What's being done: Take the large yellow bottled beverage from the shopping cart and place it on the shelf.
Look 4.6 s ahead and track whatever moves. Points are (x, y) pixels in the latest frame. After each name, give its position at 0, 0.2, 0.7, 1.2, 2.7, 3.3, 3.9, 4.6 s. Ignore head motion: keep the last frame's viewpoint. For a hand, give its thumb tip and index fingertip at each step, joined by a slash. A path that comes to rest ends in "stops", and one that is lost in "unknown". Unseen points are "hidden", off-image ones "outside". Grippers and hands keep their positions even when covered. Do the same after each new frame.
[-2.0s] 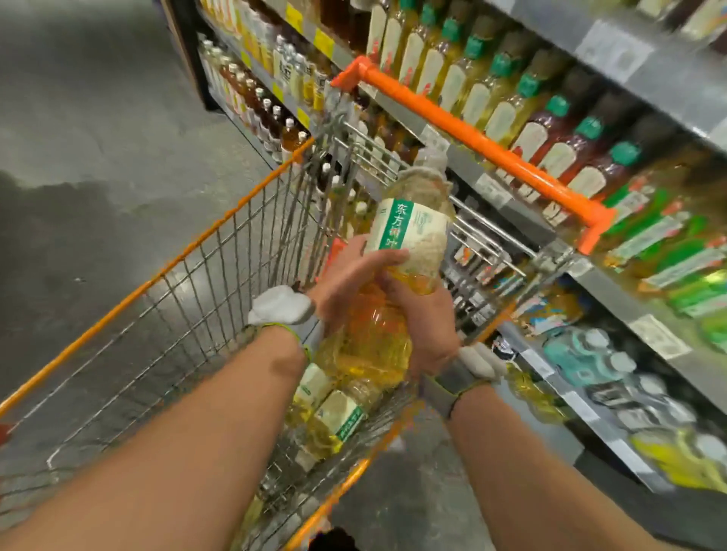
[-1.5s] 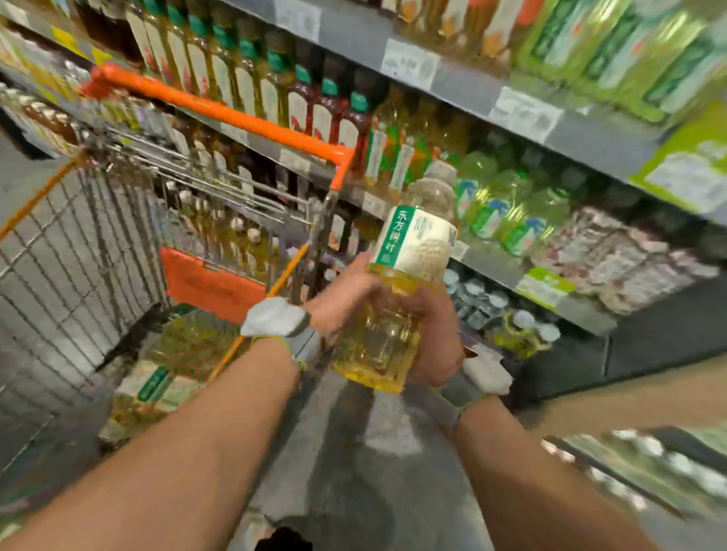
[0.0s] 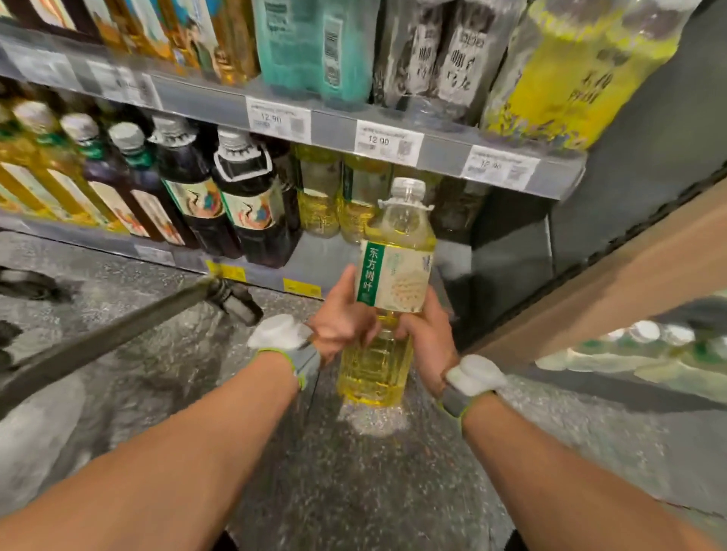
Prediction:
large yellow tea bottle with green and white label: (390, 295) (383, 284) (380, 260) (387, 240) (455, 233) (461, 215) (459, 205) (460, 206)
left hand: (358, 322)/(377, 288) (365, 313)/(376, 265) (357, 302)/(375, 240) (366, 287)/(373, 221) (435, 268)/(430, 241) (435, 242)/(430, 229) (422, 257)/(425, 220) (426, 251)/(432, 219)
right hand: (394, 332)/(392, 282) (387, 317)/(390, 277) (381, 298)/(395, 252) (390, 280)/(401, 233) (445, 268)/(465, 243) (459, 246)/(473, 241) (445, 247)/(473, 226) (442, 243)/(472, 229)

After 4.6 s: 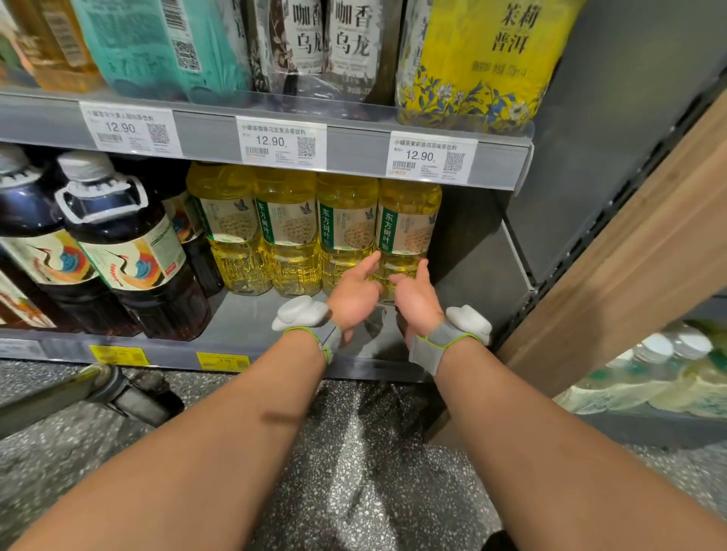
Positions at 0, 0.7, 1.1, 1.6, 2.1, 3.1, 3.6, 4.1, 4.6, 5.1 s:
left hand: (376, 292)/(377, 254) (264, 317)/(279, 301) outside unknown
right hand: (394, 280)/(426, 260) (334, 337)/(325, 309) (52, 35)/outside unknown

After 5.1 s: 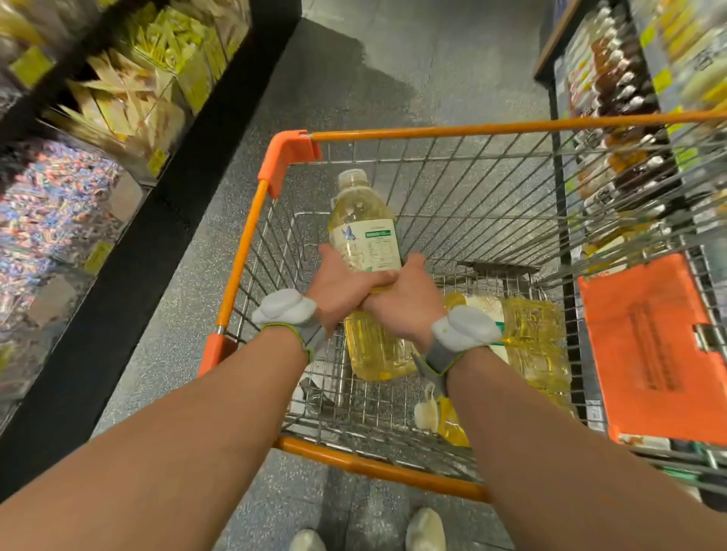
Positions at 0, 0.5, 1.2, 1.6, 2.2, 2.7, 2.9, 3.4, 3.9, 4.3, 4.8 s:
large yellow tea bottle with green and white label: (370, 278) (362, 251) (353, 246) (350, 202) outside hidden hidden outside outside outside outside
left hand: (391, 280)/(350, 253) (360, 258)/(366, 232) (356, 255)/(349, 228) (350, 236)/(343, 195) (680, 311)/(652, 192) outside outside outside outside outside outside
right hand: (356, 296)/(391, 269) (349, 286)/(369, 246) (340, 256)/(376, 232) (359, 198)/(363, 199) (702, 261)/(700, 224) outside outside outside outside outside outside

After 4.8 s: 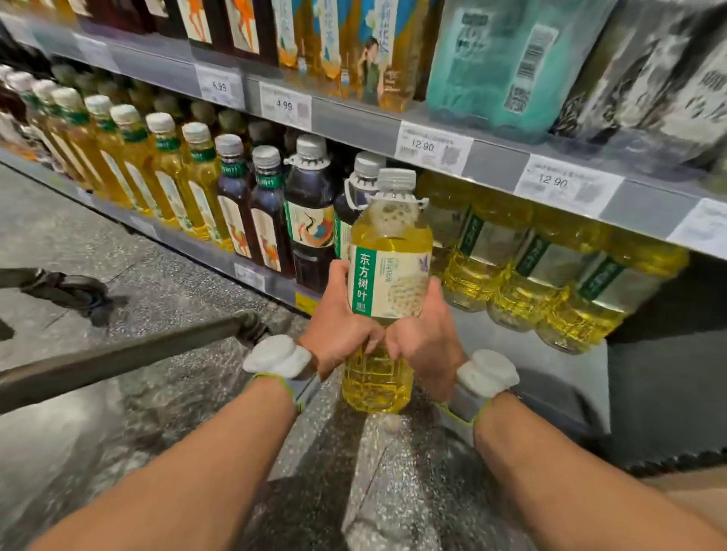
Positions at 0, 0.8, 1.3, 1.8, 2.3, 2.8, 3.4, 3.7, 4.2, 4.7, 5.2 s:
large yellow tea bottle with green and white label: (389, 293) (430, 259) (438, 271) (420, 253) (420, 251) (418, 253) (417, 255) (417, 255) (419, 253) (419, 253) hidden
left hand: (372, 345)/(365, 286) (427, 314)/(423, 234) (414, 306)/(414, 243) (394, 279)/(389, 266) (383, 291)/(387, 267) (381, 305)/(387, 284) (376, 294)/(383, 280) (374, 304)/(380, 280) (374, 302)/(379, 280) (330, 275)/(335, 262) unknown
right hand: (396, 343)/(400, 291) (433, 303)/(455, 244) (421, 317)/(455, 266) (409, 293)/(441, 268) (402, 285)/(430, 276) (401, 289)/(429, 267) (402, 294)/(430, 271) (403, 294)/(439, 285) (405, 295)/(438, 296) (375, 261)/(402, 259) unknown

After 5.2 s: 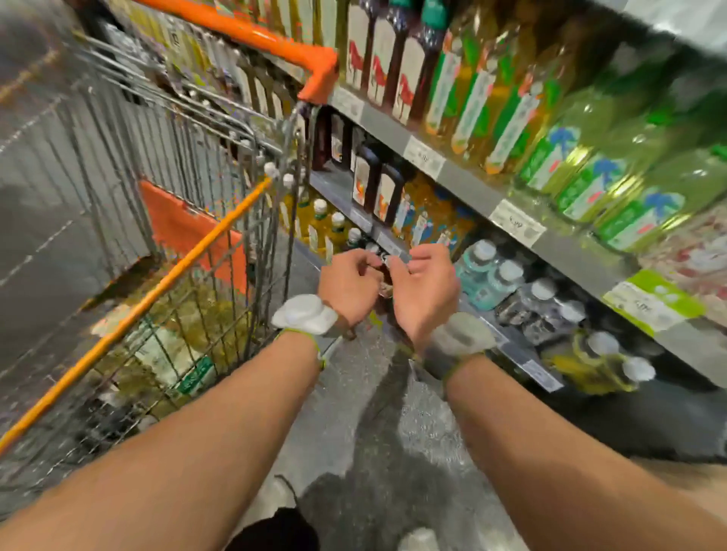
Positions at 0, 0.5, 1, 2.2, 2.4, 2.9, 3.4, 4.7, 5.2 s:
large yellow tea bottle with green and white label: hidden (103, 304) (103, 304) (103, 304) (78, 308) (49, 302) outside outside (381, 172)
left hand: (373, 272)/(381, 265) (124, 182)/(148, 169) outside (48, 353)/(35, 338) (48, 355)/(44, 344) (64, 332)/(60, 354) (7, 288)/outside (66, 170)/(96, 99) (363, 249)/(369, 189)
right hand: (394, 259)/(409, 255) (164, 153)/(174, 132) outside/(11, 198) (131, 321)/(116, 294) (137, 314)/(104, 293) (112, 321)/(100, 291) (26, 318)/(43, 293) unknown

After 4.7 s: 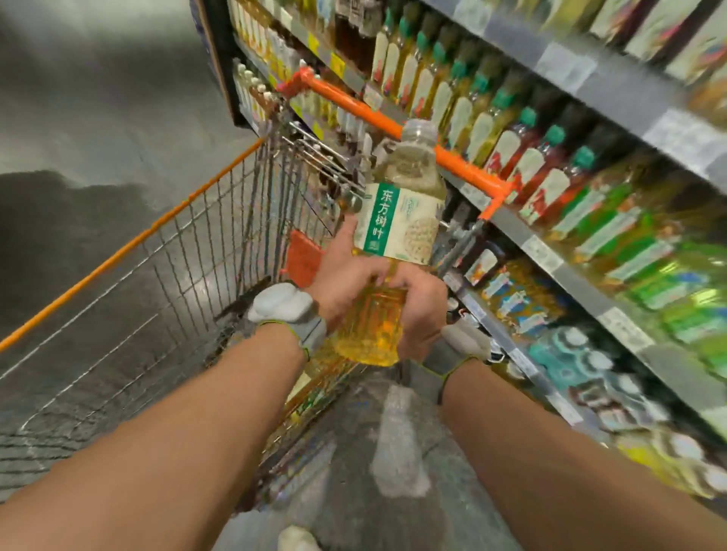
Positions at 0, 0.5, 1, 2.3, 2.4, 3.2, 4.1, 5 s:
large yellow tea bottle with green and white label: (392, 244) (565, 327) (525, 400) (507, 417) (510, 419) (533, 412) (528, 401) (526, 400)
left hand: (378, 283)/(384, 225) (553, 367)/(545, 311) (519, 422)/(519, 392) (486, 431)/(506, 407) (494, 436)/(511, 409) (504, 416)/(523, 397) (502, 397)/(489, 375) (502, 394)/(489, 376)

